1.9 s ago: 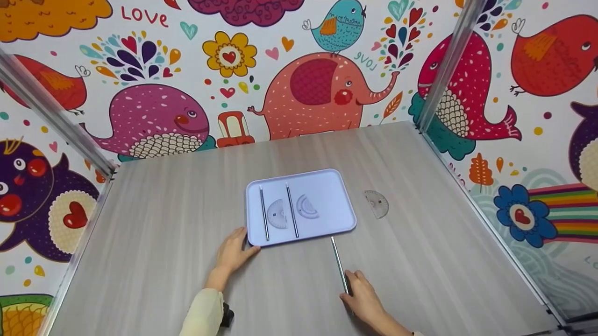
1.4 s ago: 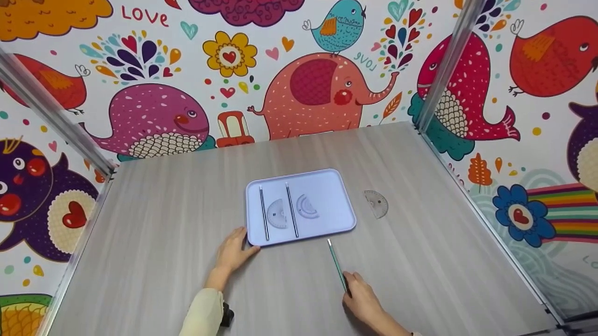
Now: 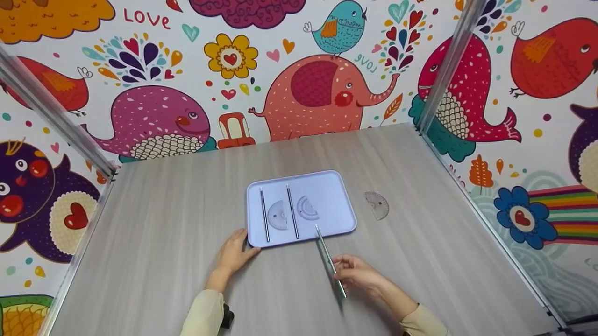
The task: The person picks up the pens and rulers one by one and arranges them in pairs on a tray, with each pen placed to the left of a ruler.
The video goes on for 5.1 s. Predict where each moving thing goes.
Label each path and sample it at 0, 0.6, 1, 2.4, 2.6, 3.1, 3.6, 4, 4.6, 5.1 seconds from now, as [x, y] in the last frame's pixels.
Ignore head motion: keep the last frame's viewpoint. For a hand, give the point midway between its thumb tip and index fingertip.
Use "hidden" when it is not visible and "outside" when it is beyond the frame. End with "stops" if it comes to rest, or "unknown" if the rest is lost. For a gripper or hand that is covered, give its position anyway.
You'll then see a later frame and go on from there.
green pen: [330, 261] [327, 239] [328, 231] [325, 211] [326, 210] [323, 207] stops
right hand: [332, 275] [330, 252] [330, 245] [326, 223] [326, 221] [324, 218] stops

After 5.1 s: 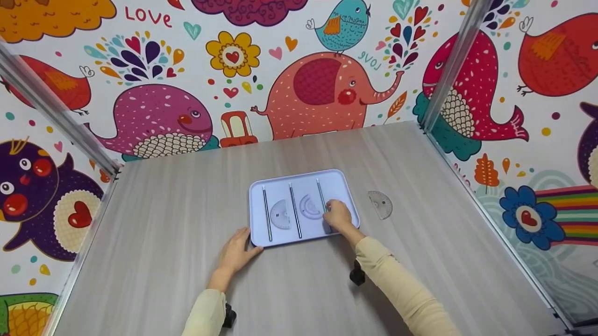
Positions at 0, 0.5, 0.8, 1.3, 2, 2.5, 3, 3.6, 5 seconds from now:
right hand: [327, 215] [329, 211] [331, 212] [332, 215] [339, 223] [349, 221] [359, 215] [371, 207] [381, 208]

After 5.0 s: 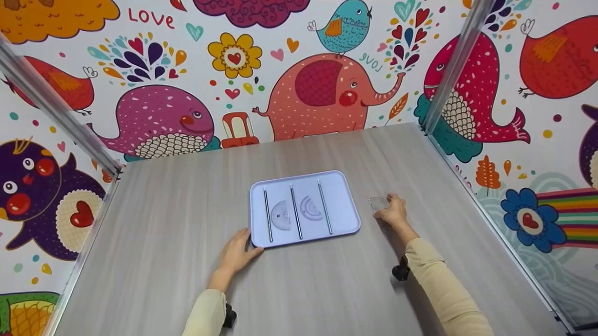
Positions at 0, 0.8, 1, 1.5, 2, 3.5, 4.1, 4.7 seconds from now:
clear semicircular protractor ruler: [380, 206] [376, 208] [372, 206] [365, 199] [353, 201] [342, 202] stops
right hand: [382, 209] [382, 209] [379, 206] [372, 200] [358, 199] [345, 202] stops

